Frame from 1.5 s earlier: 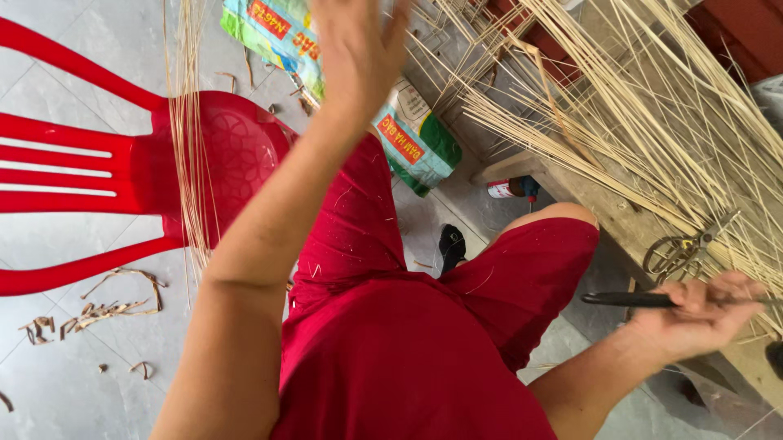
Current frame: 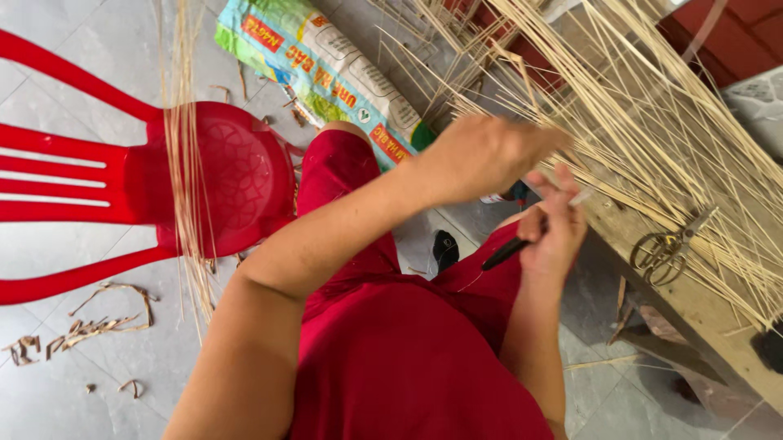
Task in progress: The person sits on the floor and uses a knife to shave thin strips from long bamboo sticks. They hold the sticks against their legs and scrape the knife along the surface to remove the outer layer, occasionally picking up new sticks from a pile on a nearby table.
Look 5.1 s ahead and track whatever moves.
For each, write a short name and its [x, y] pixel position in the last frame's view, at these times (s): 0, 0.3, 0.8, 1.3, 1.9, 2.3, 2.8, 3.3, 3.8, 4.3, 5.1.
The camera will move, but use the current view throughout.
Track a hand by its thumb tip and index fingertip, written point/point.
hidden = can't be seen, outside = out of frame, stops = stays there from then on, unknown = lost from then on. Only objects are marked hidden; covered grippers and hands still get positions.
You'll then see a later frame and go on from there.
black-handled knife: [538, 229] [614, 237] [739, 323] [557, 248] [560, 214] [469, 229] [459, 230] [482, 220] [471, 224] [489, 220] [511, 216]
thin bamboo strip: [577, 165] [528, 221] [550, 229] [534, 159] [524, 171] [499, 181] [485, 178] [497, 177] [494, 179] [505, 176] [500, 181]
left hand: [534, 152]/[560, 134] [482, 219]/[494, 216] [421, 182]/[432, 188] [459, 166]/[473, 164] [423, 183]/[426, 185] [449, 186]/[449, 181] [442, 189]/[441, 183] [431, 193]/[429, 192] [449, 195]/[453, 189] [431, 198]/[439, 193] [447, 195]/[450, 191]
right hand: [555, 194]/[558, 167] [627, 215]/[630, 181] outside [575, 214]/[562, 194] [568, 194]/[574, 153] [471, 215]/[469, 178] [455, 216]/[455, 179] [480, 203]/[479, 177] [467, 209]/[468, 183] [489, 205]/[490, 178] [508, 199]/[508, 176]

